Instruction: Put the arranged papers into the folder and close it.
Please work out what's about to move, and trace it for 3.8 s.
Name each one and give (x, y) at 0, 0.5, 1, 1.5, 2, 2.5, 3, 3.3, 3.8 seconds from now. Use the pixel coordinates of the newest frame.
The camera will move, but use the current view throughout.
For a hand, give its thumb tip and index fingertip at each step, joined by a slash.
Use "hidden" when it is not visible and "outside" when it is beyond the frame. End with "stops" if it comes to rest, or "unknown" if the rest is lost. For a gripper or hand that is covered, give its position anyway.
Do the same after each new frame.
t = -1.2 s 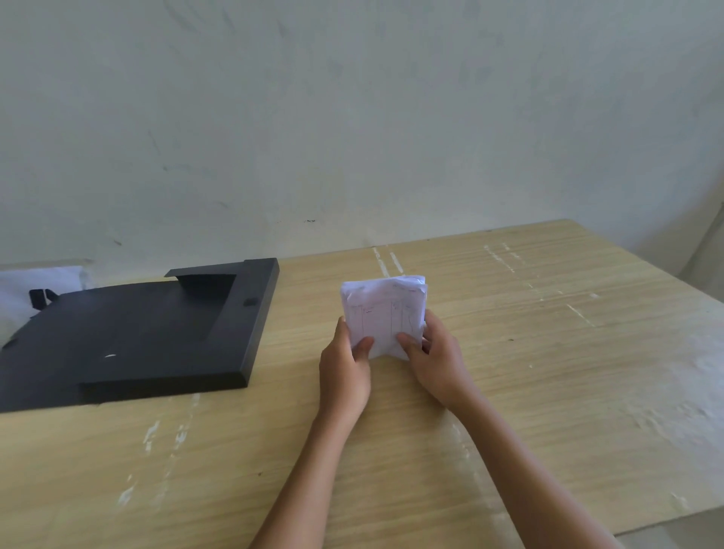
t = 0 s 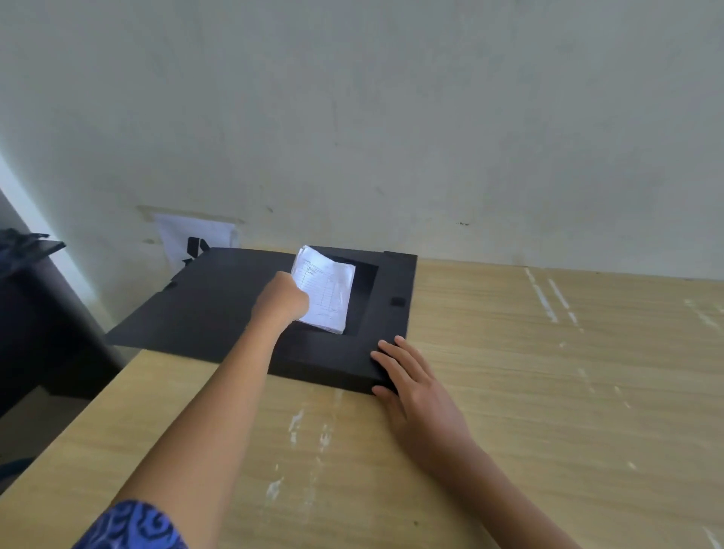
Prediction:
stack of white papers: (322, 290) (356, 303) (359, 307) (359, 307) (359, 307) hidden hidden hidden hidden
black box folder: (334, 317) (334, 317) (334, 317) (322, 322) (317, 316) (350, 308) (350, 320) (365, 323) (547, 351)
left hand: (290, 298)/(295, 292) (341, 306)/(341, 313) (294, 303)/(297, 282) (161, 337)/(145, 363) (203, 278)/(198, 254) (317, 336)/(338, 312) (330, 383)/(339, 332) (336, 385)/(339, 336) (491, 408)/(474, 348)
right hand: (374, 381)/(376, 348) (385, 379)/(381, 345) (376, 376)/(379, 341) (329, 374)/(329, 349) (321, 367)/(320, 343) (437, 300)/(427, 280) (419, 337)/(409, 317) (420, 320)/(423, 316) (520, 403)/(522, 361)

